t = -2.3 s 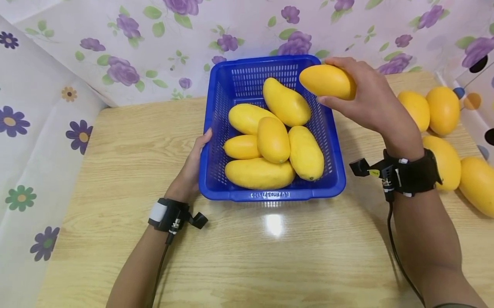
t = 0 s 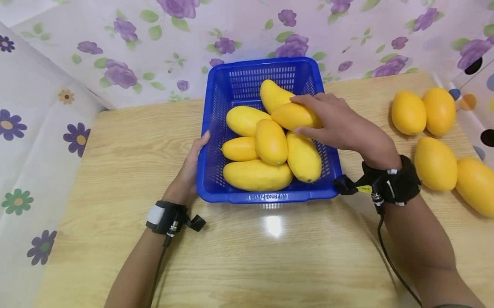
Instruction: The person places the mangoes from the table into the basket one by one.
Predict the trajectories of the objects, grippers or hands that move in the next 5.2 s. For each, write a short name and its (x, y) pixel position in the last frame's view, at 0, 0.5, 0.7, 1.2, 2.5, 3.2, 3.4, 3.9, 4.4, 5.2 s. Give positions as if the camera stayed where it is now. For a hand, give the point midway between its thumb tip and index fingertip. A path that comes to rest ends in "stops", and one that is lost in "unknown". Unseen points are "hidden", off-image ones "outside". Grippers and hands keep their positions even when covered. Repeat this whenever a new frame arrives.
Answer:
right hand: (290, 116) (292, 116) (292, 116) (296, 113) (320, 107) (347, 126) (360, 130) (394, 142) (420, 144) (415, 146)

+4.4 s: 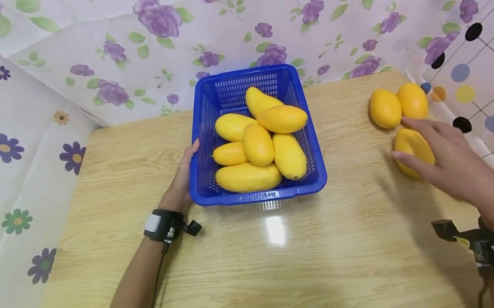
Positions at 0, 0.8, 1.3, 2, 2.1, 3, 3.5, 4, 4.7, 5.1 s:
yellow mango: (414, 152) (407, 148) (405, 147) (404, 148) (404, 148) (402, 151) (397, 152) (396, 144) (367, 133) (347, 135)
right hand: (392, 136) (390, 138) (390, 140) (393, 142) (393, 143) (390, 146) (385, 147) (387, 141) (357, 132) (339, 134)

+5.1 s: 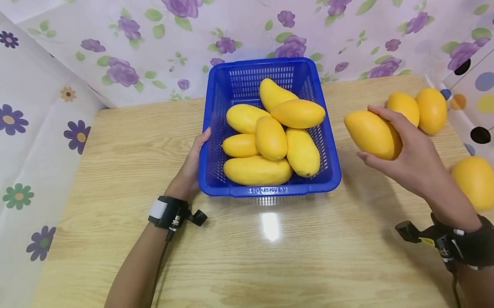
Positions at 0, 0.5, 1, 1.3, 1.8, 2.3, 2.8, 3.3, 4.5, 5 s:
yellow mango: (373, 134) (351, 135) (342, 131) (341, 133) (326, 135) (311, 128) (302, 122) (296, 118) (299, 117) (300, 117)
right hand: (359, 133) (340, 135) (329, 131) (330, 133) (316, 135) (303, 127) (293, 120) (287, 116) (295, 110) (301, 102)

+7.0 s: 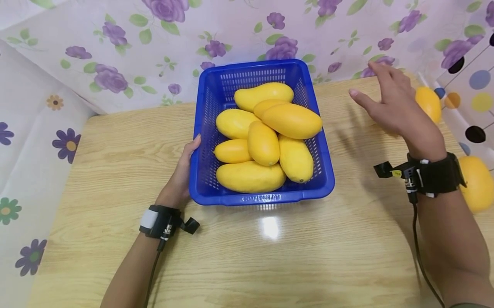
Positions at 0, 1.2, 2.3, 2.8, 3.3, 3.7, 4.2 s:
yellow mango: hidden hidden (376, 117) (371, 119) (366, 109) (357, 105) (349, 94)

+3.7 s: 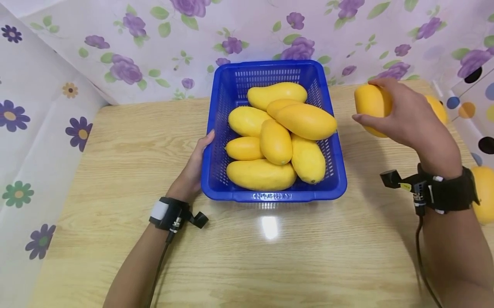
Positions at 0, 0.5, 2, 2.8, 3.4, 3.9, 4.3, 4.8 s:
yellow mango: (374, 109) (367, 97) (342, 102) (332, 112) (291, 142) (274, 160) (271, 166) (269, 174)
right hand: (358, 100) (353, 94) (329, 101) (318, 110) (277, 141) (261, 160) (258, 165) (257, 173)

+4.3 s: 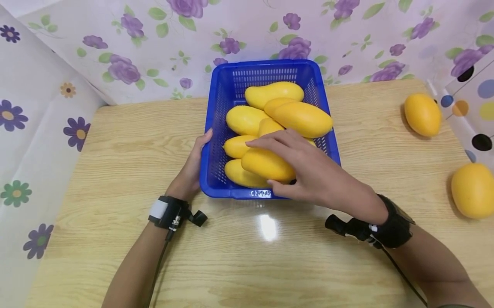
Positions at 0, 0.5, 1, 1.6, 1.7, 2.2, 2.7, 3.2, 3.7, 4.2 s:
right hand: (256, 163) (255, 170) (256, 172) (271, 167) (274, 167) (316, 163) (387, 146) (377, 149) (393, 141) (394, 132)

